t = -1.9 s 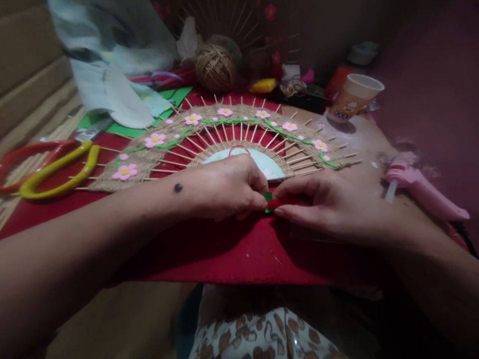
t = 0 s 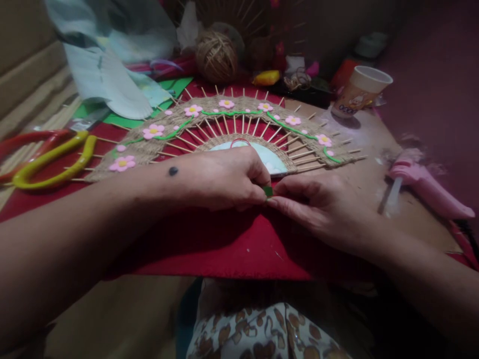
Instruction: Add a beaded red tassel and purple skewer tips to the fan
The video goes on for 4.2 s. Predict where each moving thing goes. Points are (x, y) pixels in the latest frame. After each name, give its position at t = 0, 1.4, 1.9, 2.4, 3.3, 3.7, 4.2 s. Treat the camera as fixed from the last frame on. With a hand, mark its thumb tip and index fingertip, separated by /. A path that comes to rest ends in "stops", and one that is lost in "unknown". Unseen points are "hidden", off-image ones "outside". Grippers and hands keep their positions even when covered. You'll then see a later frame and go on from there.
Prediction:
right hand: (272, 199)/(272, 208) (282, 200)/(274, 204) (282, 203)/(278, 205) (280, 202)/(280, 203) (281, 200)/(278, 199) (280, 200)/(279, 204) (280, 200)/(277, 203)

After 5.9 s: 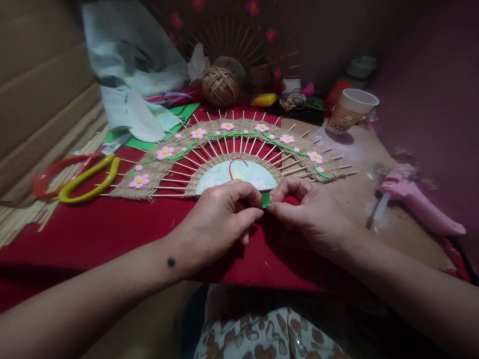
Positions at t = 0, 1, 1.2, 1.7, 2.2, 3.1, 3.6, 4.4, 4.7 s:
red tassel with green band: (271, 200) (268, 205) (268, 207) (269, 205) (267, 205) (262, 208) (265, 207) (266, 208) (262, 210)
left hand: (264, 212)/(264, 214) (263, 213)/(262, 215) (266, 212)/(265, 214) (262, 209)/(261, 215) (265, 207)/(262, 212) (261, 211)/(257, 217) (266, 214)/(260, 215) (265, 210)/(260, 216) (259, 213)/(256, 224)
right hand: (272, 211)/(279, 203) (268, 215)/(272, 204) (270, 213)/(273, 203) (266, 213)/(270, 205) (267, 208)/(269, 208) (267, 211)/(263, 211) (267, 208)/(267, 212) (264, 208)/(269, 209) (268, 216)/(262, 214)

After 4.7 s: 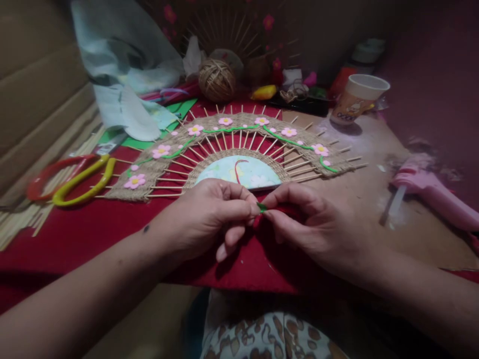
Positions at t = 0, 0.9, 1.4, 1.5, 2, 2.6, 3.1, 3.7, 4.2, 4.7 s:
red tassel with green band: (263, 208) (264, 204) (267, 208) (267, 208) (269, 204) (269, 206) (268, 208) (268, 202) (274, 204) (274, 207)
left hand: (260, 212)/(256, 223) (264, 212)/(261, 216) (267, 213)/(260, 220) (268, 211)/(261, 221) (267, 204)/(263, 216) (268, 208)/(264, 214) (267, 207)/(259, 219) (275, 213)/(268, 199) (263, 214)/(272, 212) (264, 214)/(272, 211)
right hand: (270, 215)/(264, 212) (266, 202)/(272, 212) (264, 210)/(269, 208) (265, 210)/(269, 208) (268, 204)/(274, 203) (270, 205)/(273, 205) (269, 214)/(266, 209) (269, 203)/(274, 209) stops

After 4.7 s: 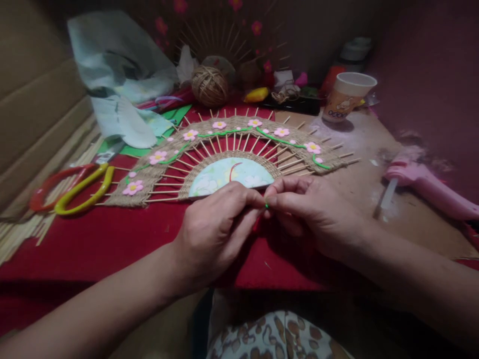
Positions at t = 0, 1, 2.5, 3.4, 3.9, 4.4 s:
red tassel with green band: (266, 205) (261, 205) (262, 203) (288, 201) (283, 197) (284, 197)
pink hot glue gun: (421, 179) (421, 179) (421, 179) (418, 170) (420, 168) outside
left hand: (257, 213)/(265, 210) (260, 204)/(257, 211) (264, 203)/(257, 208) (267, 198)/(251, 204) (258, 187)/(246, 199) (260, 188)/(248, 194)
right hand: (265, 202)/(270, 209) (262, 208)/(262, 206) (261, 203)/(270, 201) (422, 187)/(427, 174) (420, 186)/(422, 162) outside

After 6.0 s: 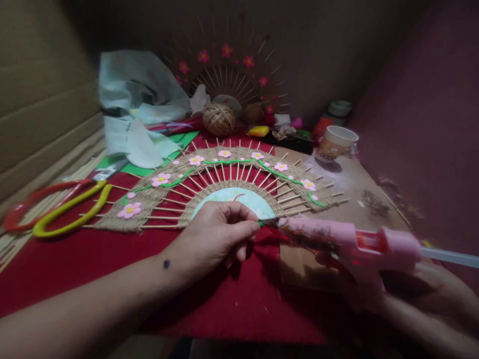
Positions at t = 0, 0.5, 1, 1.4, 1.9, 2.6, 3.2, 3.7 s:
pink hot glue gun: (356, 249) (345, 243) (346, 243) (345, 244) (345, 246) (344, 247) (343, 246) (347, 245)
right hand: (358, 307)/(328, 252) (351, 296)/(329, 250) (349, 292)/(329, 248) (350, 289)/(327, 236) (349, 293)/(331, 237) (350, 293)/(329, 242) (350, 292)/(326, 245) (357, 289)/(332, 251)

